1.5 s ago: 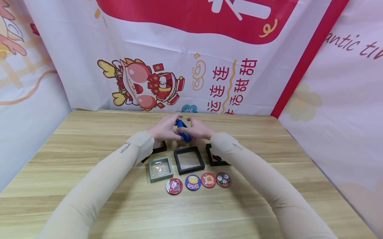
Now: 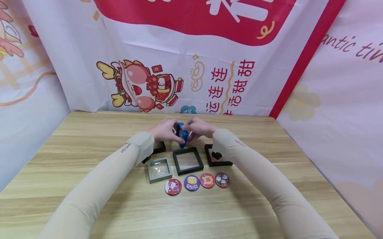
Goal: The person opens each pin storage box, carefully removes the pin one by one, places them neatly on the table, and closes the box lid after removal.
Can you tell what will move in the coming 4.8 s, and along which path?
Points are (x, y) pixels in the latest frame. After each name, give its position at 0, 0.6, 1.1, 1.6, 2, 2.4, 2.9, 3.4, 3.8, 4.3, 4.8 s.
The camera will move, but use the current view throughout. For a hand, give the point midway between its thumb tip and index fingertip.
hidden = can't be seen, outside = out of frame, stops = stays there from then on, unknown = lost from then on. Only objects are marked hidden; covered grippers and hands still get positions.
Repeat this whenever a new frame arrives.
blue square pin box: (182, 133) (184, 133) (184, 129) (180, 133) (180, 134) (181, 134) (184, 134) (182, 136) (176, 134) stops
right hand: (180, 130) (181, 127) (181, 124) (181, 127) (182, 136) (182, 132) (181, 130) (179, 136) (178, 140) (177, 144) (178, 144)

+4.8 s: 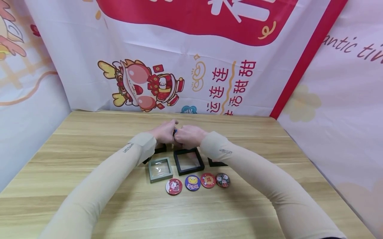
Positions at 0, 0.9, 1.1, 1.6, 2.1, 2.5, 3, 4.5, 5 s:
blue square pin box: (175, 133) (174, 134) (174, 134) (174, 134) (178, 138) (178, 141) (182, 139) (181, 130) (185, 133)
orange round pin with yellow figure: hidden hidden hidden hidden hidden hidden (183, 140) (181, 131) (183, 134)
right hand: (179, 144) (178, 144) (179, 144) (179, 145) (178, 144) (179, 142) (181, 134) (180, 125) (183, 131)

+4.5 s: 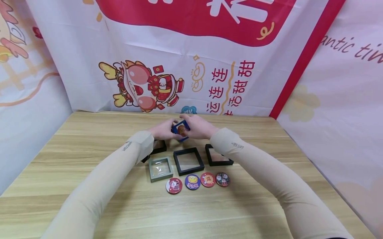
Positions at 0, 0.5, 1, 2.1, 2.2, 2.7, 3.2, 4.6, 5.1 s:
orange round pin with yellow figure: (181, 131) (183, 134) (182, 136) (181, 140) (182, 139) (183, 139) (188, 138) (201, 140) (201, 164)
left hand: (178, 130) (183, 133) (178, 133) (178, 125) (178, 124) (176, 124) (176, 122) (171, 117) (171, 120)
right hand: (179, 125) (183, 131) (187, 139) (180, 142) (180, 142) (182, 140) (187, 135) (202, 138) (201, 160)

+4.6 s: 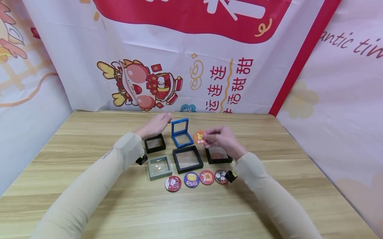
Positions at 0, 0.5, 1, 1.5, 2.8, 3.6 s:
orange round pin with yellow figure: (200, 138) (200, 162) (198, 195) stops
left hand: (169, 116) (170, 118) (171, 115) (174, 122) (181, 137) (181, 137)
right hand: (200, 136) (199, 158) (195, 188) (197, 175) (206, 156) (209, 154)

